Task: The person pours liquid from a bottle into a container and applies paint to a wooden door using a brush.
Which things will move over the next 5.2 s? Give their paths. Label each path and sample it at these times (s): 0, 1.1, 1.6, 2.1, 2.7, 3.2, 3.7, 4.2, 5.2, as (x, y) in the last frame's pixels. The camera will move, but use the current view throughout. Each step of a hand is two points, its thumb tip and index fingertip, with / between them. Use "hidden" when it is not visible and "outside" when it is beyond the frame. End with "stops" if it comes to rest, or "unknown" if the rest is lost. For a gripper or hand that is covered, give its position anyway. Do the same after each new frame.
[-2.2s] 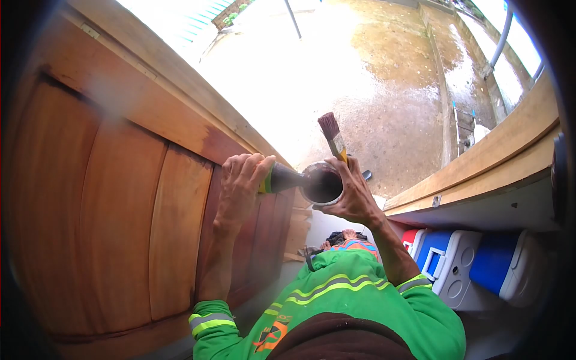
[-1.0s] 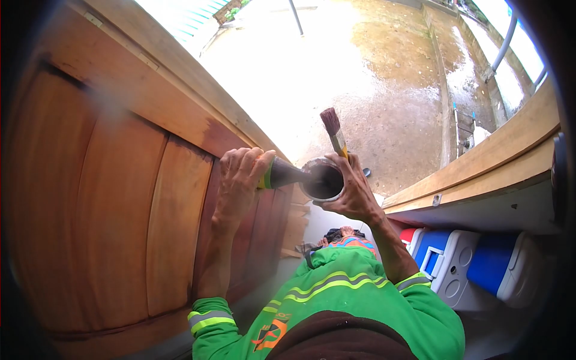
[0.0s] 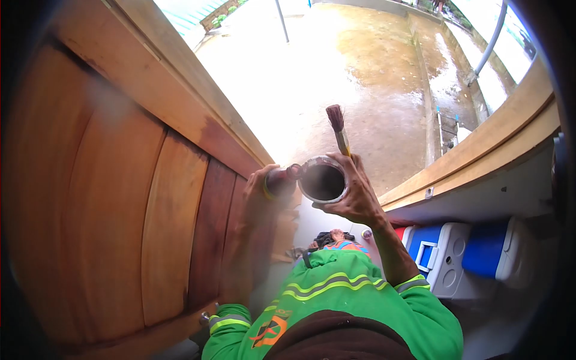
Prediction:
dark bottle with yellow label: (276, 184) (485, 254) (542, 253) (535, 240) (537, 245) stops
white plastic paint cup: (322, 181) hidden hidden hidden (420, 251) (315, 283) (246, 308) (232, 313) (254, 355)
paintbrush with yellow and black handle: (343, 144) hidden hidden hidden (437, 223) (325, 252) (232, 282) (216, 285) (243, 351)
left hand: (289, 196)/(275, 166) (470, 286)/(505, 245) (538, 266)/(549, 238) (531, 257)/(538, 233) (459, 328)/(472, 308) (303, 317)/(294, 299) (267, 315)/(229, 301) (257, 321)/(213, 308) outside
right hand: (319, 205)/(331, 154) (367, 254)/(390, 216) (411, 276)/(431, 245) (431, 279)/(450, 249) (412, 265)/(430, 233) (316, 297)/(314, 263) (257, 322)/(231, 294) (247, 327)/(216, 298) outside/(244, 347)

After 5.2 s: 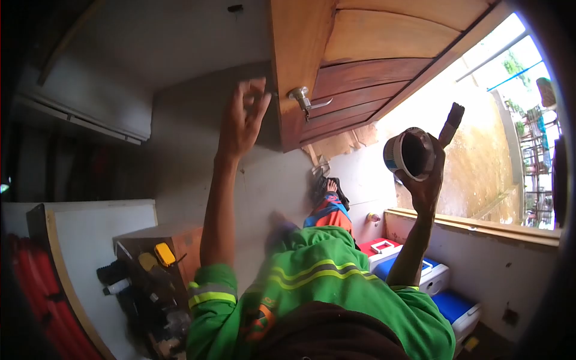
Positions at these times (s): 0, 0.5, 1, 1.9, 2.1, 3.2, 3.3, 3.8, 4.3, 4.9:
white plastic paint cup: (409, 155) (392, 196) (389, 191) (359, 138) (351, 113) (301, 32) (306, 28) outside outside outside
paintbrush with yellow and black handle: (445, 137) (431, 186) (428, 179) (396, 109) (417, 95) outside outside outside outside outside
left hand: (267, 96)/(261, 86) (281, 8)/outside (283, 8)/(266, 0) (374, 162)/(357, 112) (369, 134)/(344, 92) (327, 59)/(267, 0) (329, 57)/outside (354, 25)/outside (350, 12)/outside (339, 16)/outside
right hand: (394, 172)/(428, 137) (373, 204)/(411, 179) (374, 206)/(410, 176) (346, 167)/(377, 112) (403, 137)/(402, 94) outside outside outside unknown

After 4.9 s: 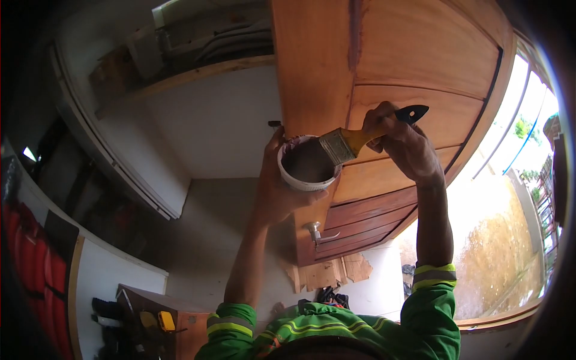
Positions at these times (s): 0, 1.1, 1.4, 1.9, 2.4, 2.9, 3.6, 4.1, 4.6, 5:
white plastic paint cup: (309, 164) (298, 167) (293, 174) (296, 178) (297, 177) (299, 178) (291, 163) (298, 163) stops
paintbrush with yellow and black handle: (358, 139) (393, 112) outside (371, 37) hidden hidden hidden outside outside outside
left hand: (323, 194)/(286, 131) (309, 201)/(285, 132) (301, 208)/(284, 139) (307, 215)/(294, 135) (306, 211)/(290, 141) (305, 213)/(287, 137) (307, 202)/(300, 132) (308, 201)/(292, 128) stops
right hand: (391, 121)/(372, 129) (434, 115)/(400, 107) outside (377, 36)/(375, 27) unknown

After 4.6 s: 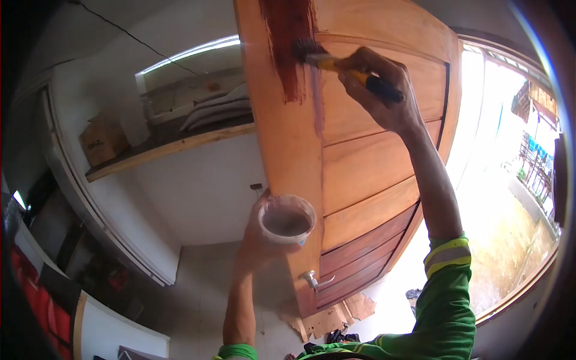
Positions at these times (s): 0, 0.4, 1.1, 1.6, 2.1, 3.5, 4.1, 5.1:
white plastic paint cup: (286, 220) (285, 222) (288, 224) (287, 225) (285, 230) (290, 235) (290, 233) hidden
paintbrush with yellow and black handle: (342, 67) (327, 47) (294, 10) (298, 58) (302, 114) (294, 185) (282, 159) hidden
left hand: (299, 248)/(273, 192) (299, 247)/(274, 193) (298, 252)/(268, 194) (298, 253)/(270, 193) (294, 258)/(267, 195) (299, 264)/(265, 195) (298, 263)/(270, 197) unknown
right hand: (344, 63)/(344, 53) outside (295, 11)/outside outside (301, 119)/(292, 108) (299, 190)/(284, 182) (285, 159)/(280, 153) unknown

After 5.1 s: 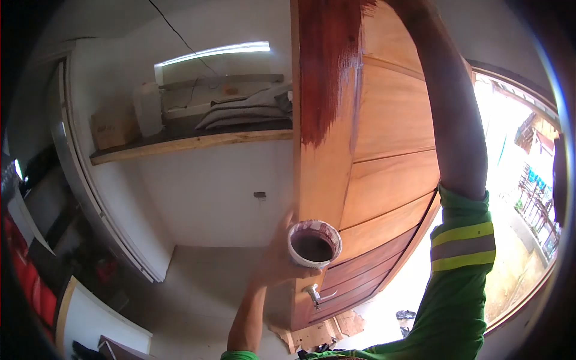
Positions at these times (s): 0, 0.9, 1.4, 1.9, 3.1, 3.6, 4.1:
white plastic paint cup: hidden (313, 246) (312, 246) (312, 246) (301, 242) (295, 250) (294, 255)
paintbrush with yellow and black handle: hidden hidden hidden (378, 177) hidden (420, 64) (370, 162)

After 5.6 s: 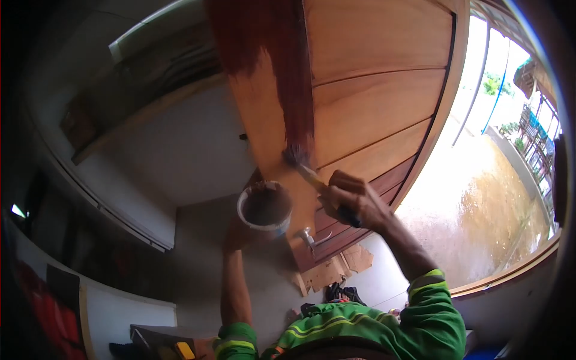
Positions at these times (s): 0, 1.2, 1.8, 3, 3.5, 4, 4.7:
white plastic paint cup: (265, 208) (273, 214) (280, 218) stops
paintbrush with yellow and black handle: (319, 184) (267, 141) (270, 144) (306, 78) (303, 130) (296, 187) (302, 191)
left hand: (277, 237)/(265, 188) (279, 245)/(262, 183) (282, 247)/(268, 191) (286, 250)/(266, 182) stops
right hand: (324, 201)/(330, 200) (271, 154)/(273, 141) (273, 153)/(268, 142) (307, 95)/(294, 85) (300, 147)/(285, 132) (307, 209)/(298, 202) (315, 212)/(304, 207)

